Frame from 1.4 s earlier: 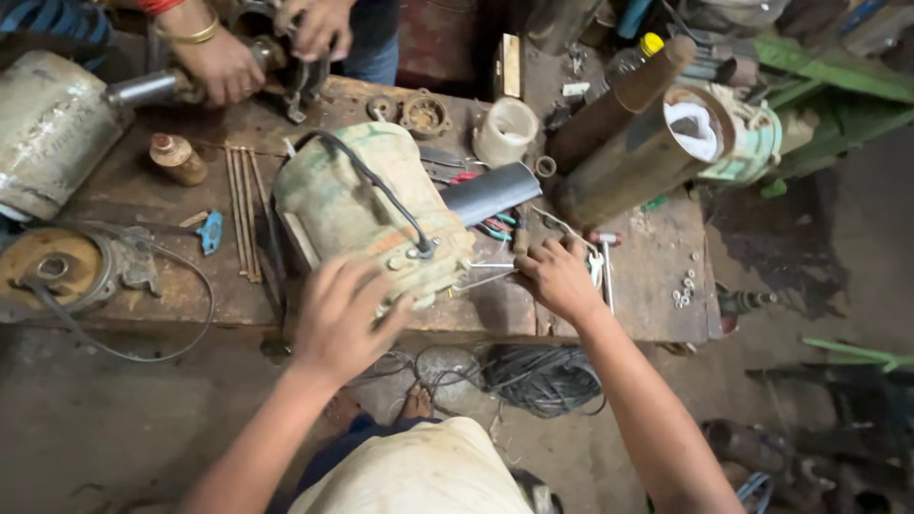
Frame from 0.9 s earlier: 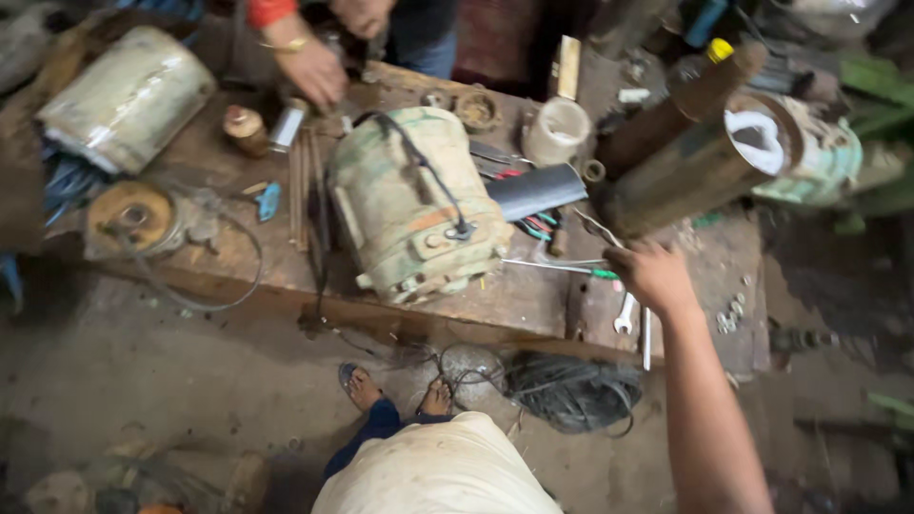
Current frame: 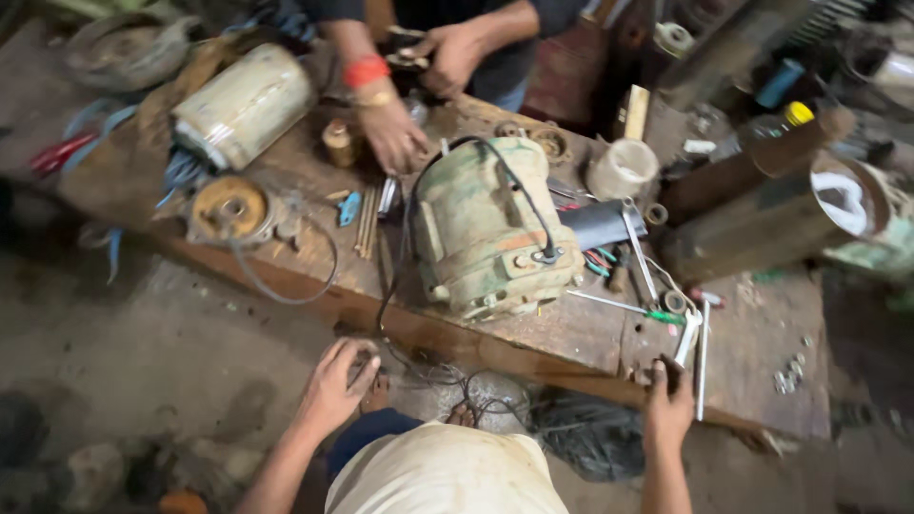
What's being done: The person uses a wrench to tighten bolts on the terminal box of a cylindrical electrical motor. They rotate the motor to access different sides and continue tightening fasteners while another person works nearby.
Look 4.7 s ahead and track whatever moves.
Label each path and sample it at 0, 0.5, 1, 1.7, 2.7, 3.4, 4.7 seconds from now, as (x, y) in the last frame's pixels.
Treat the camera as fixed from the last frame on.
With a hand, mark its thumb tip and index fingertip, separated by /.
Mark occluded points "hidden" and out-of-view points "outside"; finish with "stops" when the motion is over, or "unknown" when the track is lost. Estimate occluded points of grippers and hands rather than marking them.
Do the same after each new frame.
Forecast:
pale green electric motor: (493, 228) (492, 222) (496, 218) (499, 216) (523, 218) (546, 233) (542, 239)
left hand: (376, 360)/(370, 346) (467, 157)/(438, 117) (462, 154)/(446, 140) (460, 155)/(437, 140) (474, 178)/(449, 182) (408, 275)/(405, 250) (489, 145)/(502, 154)
right hand: (658, 360)/(663, 352) (570, 242)/(588, 230) (545, 237)/(564, 223) (555, 236)/(573, 217) (589, 221)/(598, 197) (626, 236)/(634, 214) (621, 251)/(637, 237)

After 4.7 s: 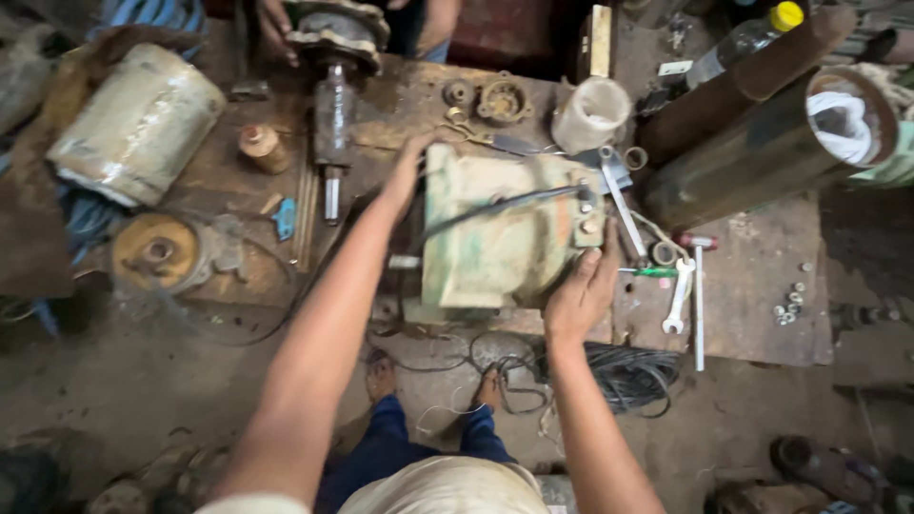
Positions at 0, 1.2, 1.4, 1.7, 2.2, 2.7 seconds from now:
pale green electric motor: (507, 233) (499, 190) (499, 190) (485, 192) stops
black motor power cable: (478, 213) (478, 213) (552, 208) (592, 178) (585, 162) (585, 171)
left hand: (428, 129)/(447, 135) (449, 282)/(440, 268) (434, 229)/(426, 218) (418, 131)/(398, 112) (418, 249)/(392, 226) (459, 357)/(422, 328)
right hand: (594, 246)/(612, 220) (640, 214)/(621, 216) (572, 313)/(563, 310) (672, 292)/(659, 291) (607, 234)/(633, 212) (611, 343)/(622, 324)

